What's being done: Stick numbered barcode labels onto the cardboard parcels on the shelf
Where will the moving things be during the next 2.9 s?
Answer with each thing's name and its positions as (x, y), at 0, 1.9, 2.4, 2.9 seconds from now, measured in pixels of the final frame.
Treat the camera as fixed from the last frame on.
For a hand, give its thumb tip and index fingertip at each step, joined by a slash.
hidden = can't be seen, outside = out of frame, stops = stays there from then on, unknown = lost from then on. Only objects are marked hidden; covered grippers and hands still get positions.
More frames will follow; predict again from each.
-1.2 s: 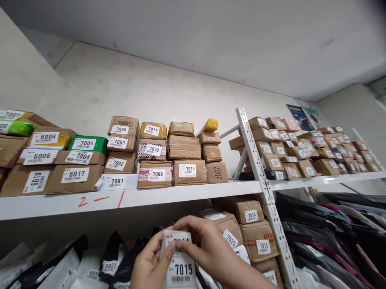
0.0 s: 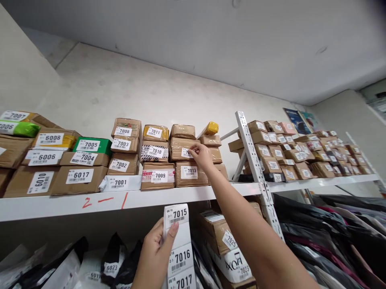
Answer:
strip of barcode labels: (179, 249) hidden (191, 260) (214, 245)
barcode label 7015: (177, 215) (185, 131) stops
barcode label 7016: (180, 258) hidden (191, 255) (212, 235)
barcode label 7017: (182, 281) hidden (193, 281) (215, 256)
right hand: (190, 150)/(190, 148) (189, 132)/(186, 128) (187, 228)/(186, 223) (214, 210)/(214, 213)

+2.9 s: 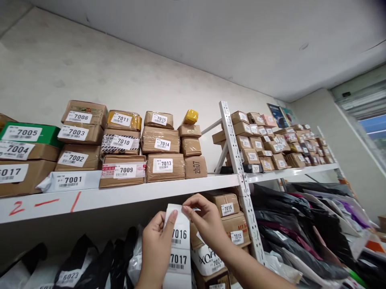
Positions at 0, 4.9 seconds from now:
barcode label 7016: (178, 236) (199, 170)
barcode label 7017: (177, 261) (196, 149)
right hand: (183, 207)/(183, 210) (201, 157)/(195, 155)

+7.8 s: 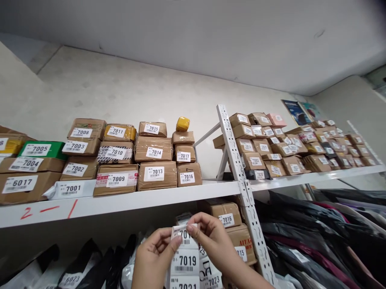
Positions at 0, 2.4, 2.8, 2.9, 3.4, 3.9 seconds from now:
strip of barcode labels: (185, 258) hidden hidden hidden (158, 267) (168, 275)
barcode label 7018: (185, 236) (184, 137) stops
barcode label 7019: (185, 262) hidden hidden hidden (162, 237) (168, 236)
right hand: (186, 226)/(187, 230) (192, 133)/(189, 133) (181, 133)/(188, 132) (188, 134)/(189, 131) (162, 252)/(158, 234) (167, 241)/(174, 229)

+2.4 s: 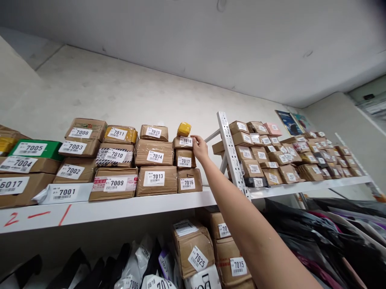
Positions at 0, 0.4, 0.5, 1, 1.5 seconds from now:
strip of barcode labels: hidden hidden hidden (161, 282) outside
right hand: (193, 137)/(190, 137) (183, 137)/(189, 137) (189, 138)/(190, 136) (166, 265)/(160, 244) (170, 252)/(176, 238)

